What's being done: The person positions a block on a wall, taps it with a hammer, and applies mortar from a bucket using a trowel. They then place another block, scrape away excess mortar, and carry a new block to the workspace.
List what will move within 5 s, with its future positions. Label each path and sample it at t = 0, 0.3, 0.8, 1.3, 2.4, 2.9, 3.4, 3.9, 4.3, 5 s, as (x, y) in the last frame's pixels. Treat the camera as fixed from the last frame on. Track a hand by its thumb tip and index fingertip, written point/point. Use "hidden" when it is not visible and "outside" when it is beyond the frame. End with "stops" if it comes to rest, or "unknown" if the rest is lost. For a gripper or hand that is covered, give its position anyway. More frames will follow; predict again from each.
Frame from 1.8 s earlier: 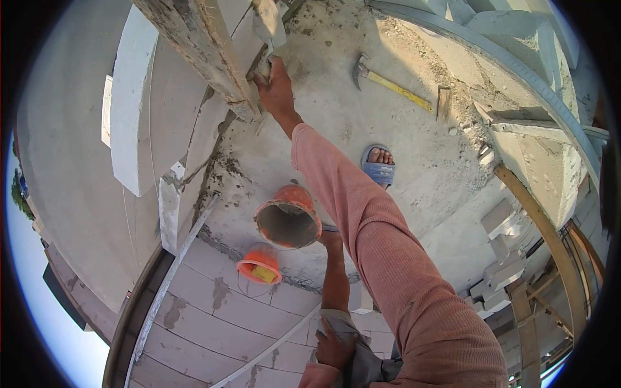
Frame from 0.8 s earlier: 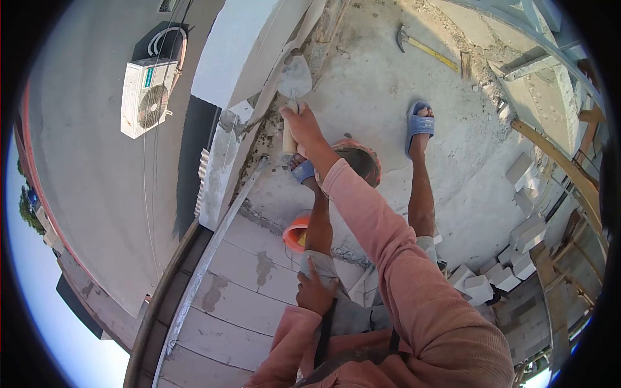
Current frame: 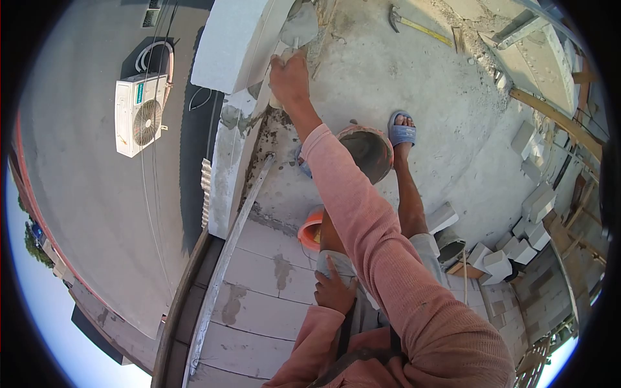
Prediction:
steel trowel with wooden handle: (299, 32) (285, 40) (323, 116) (273, 112) (152, 159) (117, 5) outside outside outside (214, 19)
left hand: (354, 282)/(326, 258) (354, 281)/(325, 257) (356, 281)/(327, 257) (367, 281)/(336, 263) (337, 272)/(302, 254) (346, 259)/(308, 248) (369, 252)/(328, 241) (372, 251)/(329, 239) stops
right hand: (273, 59)/(291, 55) (273, 55)/(289, 53) (329, 156)/(329, 145) (301, 125)/(293, 112) (202, 254)/(208, 206) outside outside outside outside (216, 1)/outside

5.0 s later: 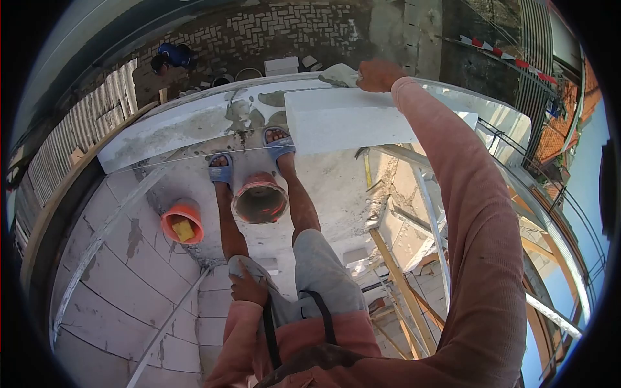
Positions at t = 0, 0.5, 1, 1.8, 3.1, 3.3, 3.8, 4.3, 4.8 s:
steel trowel with wooden handle: (343, 76) (295, 78) (326, 67) (296, 94) (268, 145) (286, 181) (286, 218) (256, 199) (260, 196)
mortar-stained orange bucket: (260, 200) (260, 200) (260, 200) (260, 200) (260, 200) (260, 200) (260, 200) (246, 192) (235, 197)
left hand: (263, 282)/(236, 260) (261, 281)/(233, 260) (261, 281)/(234, 261) (245, 285)/(217, 264) (249, 298)/(231, 279) (245, 281)/(234, 260) (244, 207)/(238, 194) (236, 185)/(232, 175) (218, 192)/(217, 183)
right hand: (365, 83)/(365, 78) (317, 84)/(323, 82) (354, 71)/(353, 69) (341, 113)/(344, 111) (276, 166)/(281, 156) (291, 205)/(297, 196) (284, 236)/(287, 232) (283, 207)/(278, 201) (266, 204)/(273, 203)

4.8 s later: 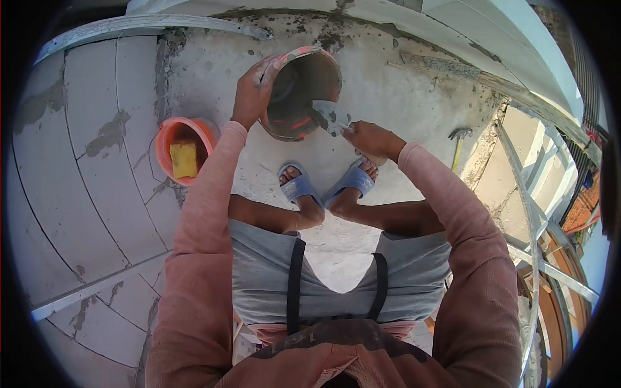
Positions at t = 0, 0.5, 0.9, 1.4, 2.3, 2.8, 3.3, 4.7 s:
steel trowel with wooden handle: (335, 118) (277, 122) (286, 68) (292, 85) (312, 116) (306, 118) (295, 110) (372, 72)
mortar-stained orange bucket: (298, 94) (282, 89) (285, 93) (289, 99) (297, 102) (302, 107) (292, 91) (293, 90)
left hand: (277, 64)/(278, 61) (248, 57)/(253, 59) (255, 57)/(260, 58) (270, 61)/(272, 61) (291, 67)/(287, 62) (304, 74)/(299, 67) (262, 54)/(268, 54) (264, 49)/(271, 53)
right hand: (344, 131)/(351, 140) (302, 118)/(298, 136) (300, 90)/(306, 88) (327, 117)/(321, 100) (329, 132)/(333, 118) (315, 137)/(325, 132) (332, 120)/(318, 130) (379, 116)/(386, 96)

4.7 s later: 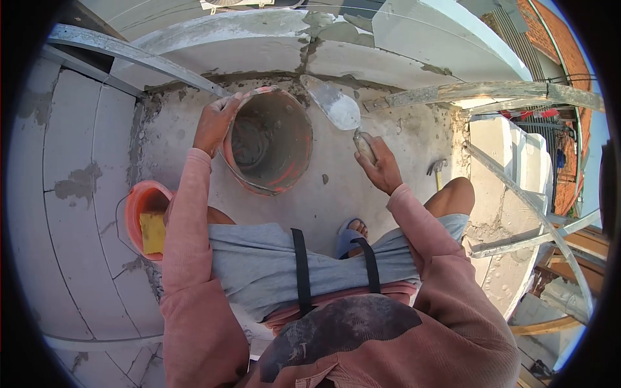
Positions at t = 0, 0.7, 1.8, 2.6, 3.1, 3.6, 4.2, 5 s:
steel trowel with wooden handle: (343, 112) (253, 168) (272, 137) (281, 160) (275, 153) (264, 136) (270, 170) (286, 164)
mortar-stained orange bucket: (268, 141) (268, 152) (270, 152) (266, 152) (266, 151) (266, 153) (267, 153) (271, 154)
left hand: (239, 93)/(245, 103) (252, 103)/(252, 115) (263, 103)/(261, 113) (252, 103)/(248, 109) (250, 104)/(249, 111) (254, 105)/(251, 111) (256, 105)/(252, 111) (268, 103)/(263, 113)
right hand: (358, 154)/(360, 133) (273, 204)/(273, 188) (273, 166)/(285, 161) (306, 187)/(303, 169) (302, 179)/(298, 161) (295, 176)/(289, 156) (301, 192)/(293, 174) (306, 191)/(303, 173)

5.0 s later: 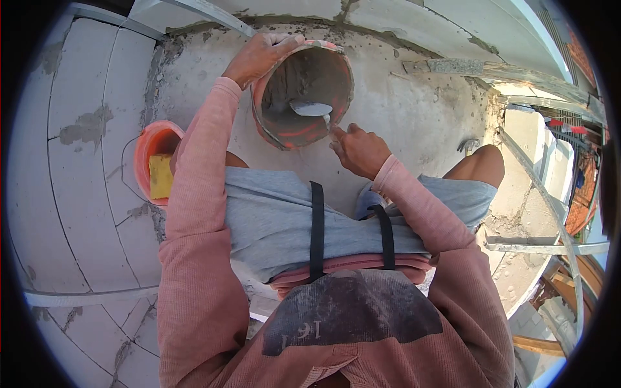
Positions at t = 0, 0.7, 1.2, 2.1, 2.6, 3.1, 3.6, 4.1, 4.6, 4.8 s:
steel trowel with wooden handle: (316, 110) (338, 77) (318, 106) (370, 66) outside outside outside (405, 8) (383, 80) (336, 92)
mortar-stained orange bucket: (302, 95) (308, 100) (311, 104) (298, 82) stops
left hand: (304, 39)/(297, 52) (322, 48)/(312, 51) (328, 61)/(320, 63) (270, 29)/(275, 39) (275, 33)/(278, 40) (277, 32)/(280, 41) (275, 33)/(278, 40) stops
right hand: (335, 141)/(334, 121) (352, 105)/(359, 97) (343, 118)/(343, 114) (413, 90)/(394, 101) (433, 20)/(436, 7) (430, 15)/(433, 3) (431, 33)/(438, 18) (382, 49)/(405, 37) (380, 128)/(387, 115) (363, 135)/(364, 115)

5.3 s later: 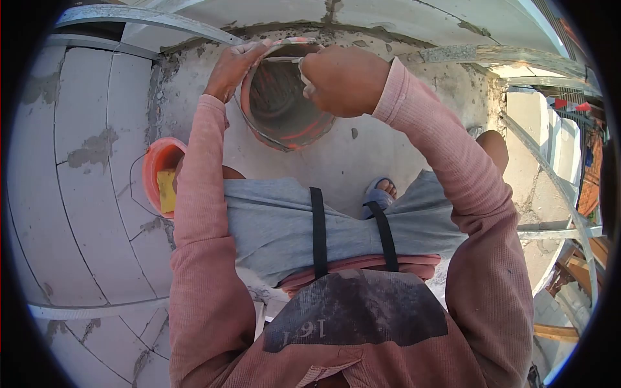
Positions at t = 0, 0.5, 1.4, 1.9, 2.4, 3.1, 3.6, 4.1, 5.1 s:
steel trowel with wooden handle: (288, 60) (290, 84) (289, 111) (316, 105) (312, 102) (403, 23) outside outside (391, 49)
mortar-stained orange bucket: (287, 96) (290, 98) (287, 98) (307, 99) (296, 84) (294, 84) stops
left hand: (269, 43)/(271, 52) (272, 46)/(272, 57) (273, 46)/(273, 53) (302, 46)/(295, 64) (256, 39)/(258, 53) (252, 40)/(258, 48) stops
right hand: (315, 98)/(326, 90) (322, 122)/(319, 103) (325, 136)/(320, 119) (322, 139)/(328, 129) (358, 118)/(343, 135) (408, 68)/(396, 60) (406, 5)/outside (374, 3)/outside (377, 88)/(392, 74)

